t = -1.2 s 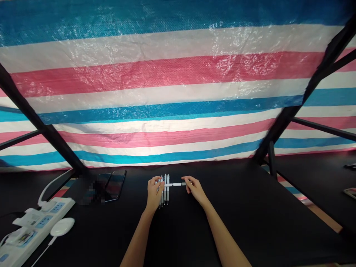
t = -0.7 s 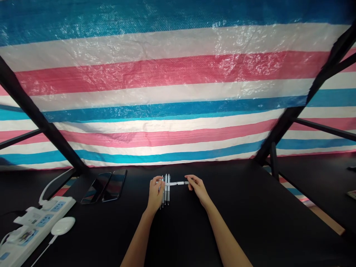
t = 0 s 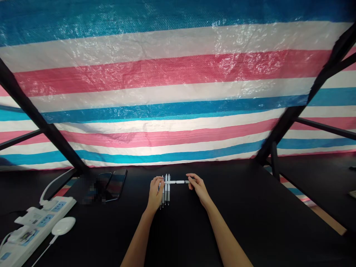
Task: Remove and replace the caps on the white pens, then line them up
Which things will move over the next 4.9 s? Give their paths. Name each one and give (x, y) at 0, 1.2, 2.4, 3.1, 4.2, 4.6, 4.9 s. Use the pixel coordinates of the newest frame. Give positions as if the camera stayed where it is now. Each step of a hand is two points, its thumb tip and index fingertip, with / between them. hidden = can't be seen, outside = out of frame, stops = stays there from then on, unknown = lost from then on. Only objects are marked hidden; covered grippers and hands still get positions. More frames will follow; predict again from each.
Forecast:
white pen: (176, 182) (168, 181) (174, 183) stops
left hand: (163, 181)/(166, 184) (155, 178)/(160, 181) (162, 179)/(163, 186) stops
right hand: (188, 176)/(185, 175) (196, 176)/(193, 174) (186, 178)/(184, 178) (185, 179)/(184, 178) (187, 179)/(185, 183) (188, 178)/(186, 187) (185, 183)/(185, 179)

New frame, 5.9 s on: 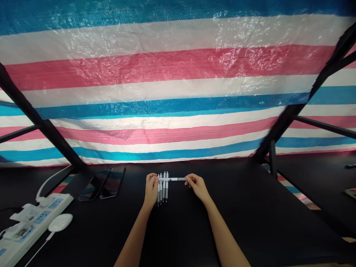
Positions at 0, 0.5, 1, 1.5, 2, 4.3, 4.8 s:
white pen: (172, 179) (174, 180) (176, 180) (164, 183) (162, 186) (151, 189) (155, 189)
gray pen grip cap: (182, 179) (185, 180) (186, 180) (172, 188) (168, 196) (152, 199) (155, 199)
left hand: (157, 176)/(159, 183) (159, 179)/(161, 182) (161, 180)/(163, 183) (151, 175)/(155, 174) (158, 176)/(154, 168) (150, 184)/(149, 177) (155, 184)/(154, 182)
right hand: (186, 176)/(185, 181) (188, 174)/(192, 187) (189, 173)/(193, 186) (175, 186)/(176, 197) (176, 181)/(176, 192) (235, 169)/(231, 158) (192, 171)/(188, 176)

